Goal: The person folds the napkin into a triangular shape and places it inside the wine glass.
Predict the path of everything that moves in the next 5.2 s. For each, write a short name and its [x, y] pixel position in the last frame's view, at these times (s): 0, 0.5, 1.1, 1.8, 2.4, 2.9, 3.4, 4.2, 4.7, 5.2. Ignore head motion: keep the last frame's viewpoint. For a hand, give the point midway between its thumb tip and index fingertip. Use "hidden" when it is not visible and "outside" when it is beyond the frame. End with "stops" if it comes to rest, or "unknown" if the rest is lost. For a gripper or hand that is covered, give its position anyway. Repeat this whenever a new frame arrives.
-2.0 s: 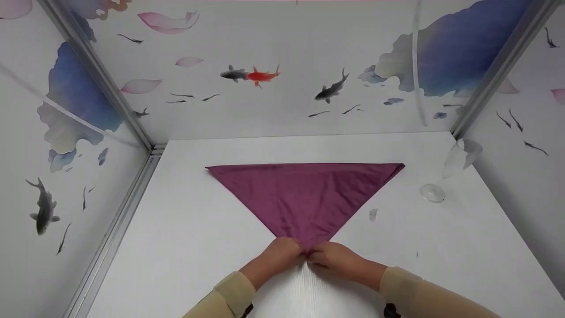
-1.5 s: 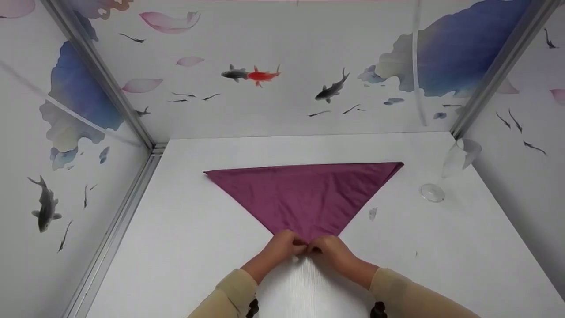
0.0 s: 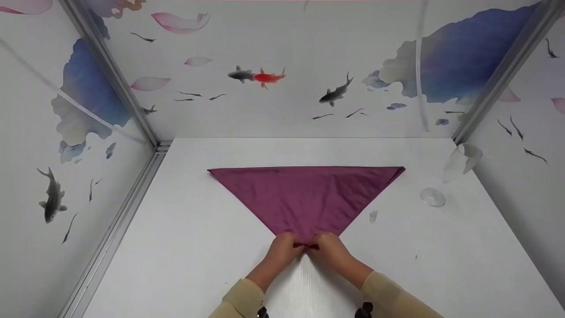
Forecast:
left hand: [309, 248] [308, 248] [305, 247] [306, 247] [305, 247] [302, 248] [300, 243] [299, 246] [297, 243] [295, 237]
right hand: [311, 250] [311, 250] [311, 247] [313, 245] [315, 247] [314, 248] [316, 243] [320, 249] [322, 244] [322, 240]

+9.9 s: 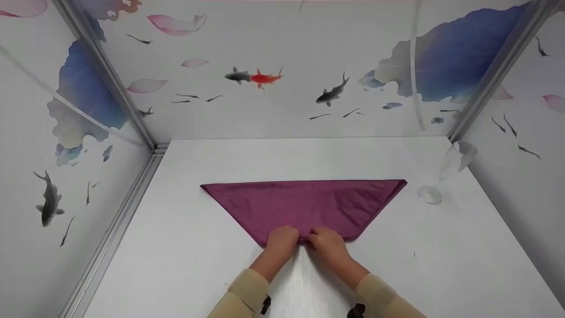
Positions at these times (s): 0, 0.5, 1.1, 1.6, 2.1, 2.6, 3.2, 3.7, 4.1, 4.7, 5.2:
left hand: [297, 242] [297, 237] [297, 242] [299, 240] [297, 237] [293, 240] [295, 236] [292, 235] [293, 234] [292, 235] [286, 230]
right hand: [312, 241] [314, 236] [315, 239] [317, 235] [318, 235] [317, 239] [316, 236] [318, 232] [322, 238] [326, 238] [331, 232]

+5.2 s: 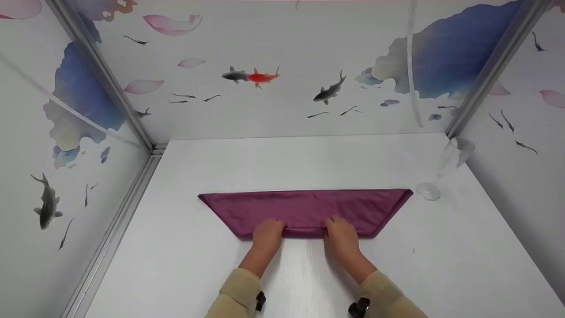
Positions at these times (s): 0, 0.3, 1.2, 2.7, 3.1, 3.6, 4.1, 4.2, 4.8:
left hand: [286, 229] [283, 227] [279, 234] [284, 232] [284, 232] [280, 230] [277, 231] [277, 231] [274, 225]

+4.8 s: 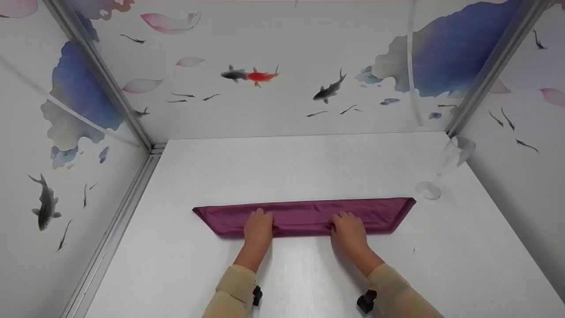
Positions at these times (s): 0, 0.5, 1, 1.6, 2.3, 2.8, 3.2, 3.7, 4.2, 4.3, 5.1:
left hand: [273, 224] [274, 230] [272, 238] [269, 225] [272, 231] [273, 235] [274, 226] [274, 223] [277, 229] [278, 230] [279, 219]
right hand: [337, 227] [334, 231] [336, 236] [337, 228] [335, 230] [336, 235] [335, 226] [333, 224] [331, 227] [331, 228] [330, 217]

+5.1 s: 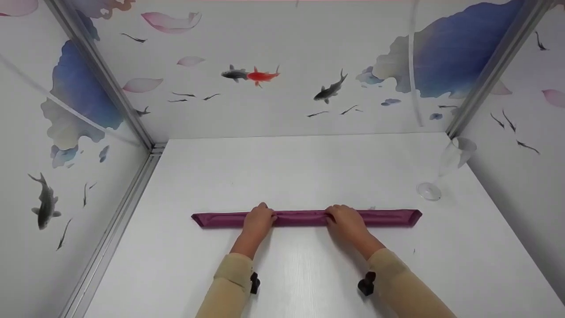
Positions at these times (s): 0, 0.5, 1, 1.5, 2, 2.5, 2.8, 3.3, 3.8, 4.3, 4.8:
left hand: [279, 219] [280, 213] [280, 213] [281, 211] [298, 212] [302, 213] [302, 214] [304, 213] [286, 214] stops
right hand: [330, 217] [328, 214] [329, 213] [328, 212] [313, 215] [313, 214] [312, 214] [320, 213] [321, 214] [318, 213] [305, 212]

